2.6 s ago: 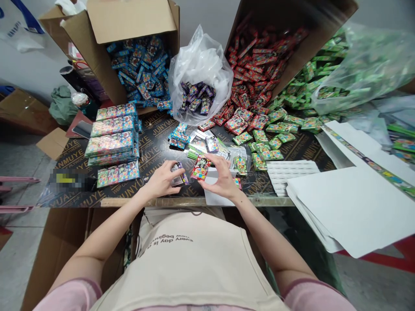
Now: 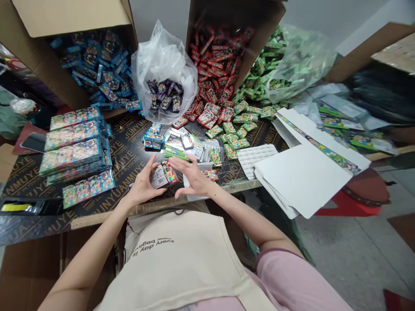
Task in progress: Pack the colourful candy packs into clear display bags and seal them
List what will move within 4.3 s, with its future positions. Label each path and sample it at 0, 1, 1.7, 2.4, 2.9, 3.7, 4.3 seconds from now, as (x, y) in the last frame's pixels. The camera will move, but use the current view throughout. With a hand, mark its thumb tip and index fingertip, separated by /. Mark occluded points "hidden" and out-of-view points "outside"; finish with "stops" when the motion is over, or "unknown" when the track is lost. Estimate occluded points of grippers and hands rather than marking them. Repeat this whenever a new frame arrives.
clear display bag with printed backing: (150, 179) (132, 188) (144, 180) (147, 177) (159, 172) (161, 178) (164, 178)
green candy pack: (215, 157) (172, 167) (179, 161) (165, 167) hidden hidden hidden
left hand: (166, 189)/(156, 155) (168, 163)/(168, 164) (163, 184)/(159, 165) (159, 184)/(151, 153) (153, 161)/(155, 160) (151, 156)/(151, 156) (160, 158)/(157, 159)
right hand: (171, 197)/(165, 164) (173, 174)/(175, 149) (177, 172)/(175, 151) (165, 184)/(158, 152) unknown

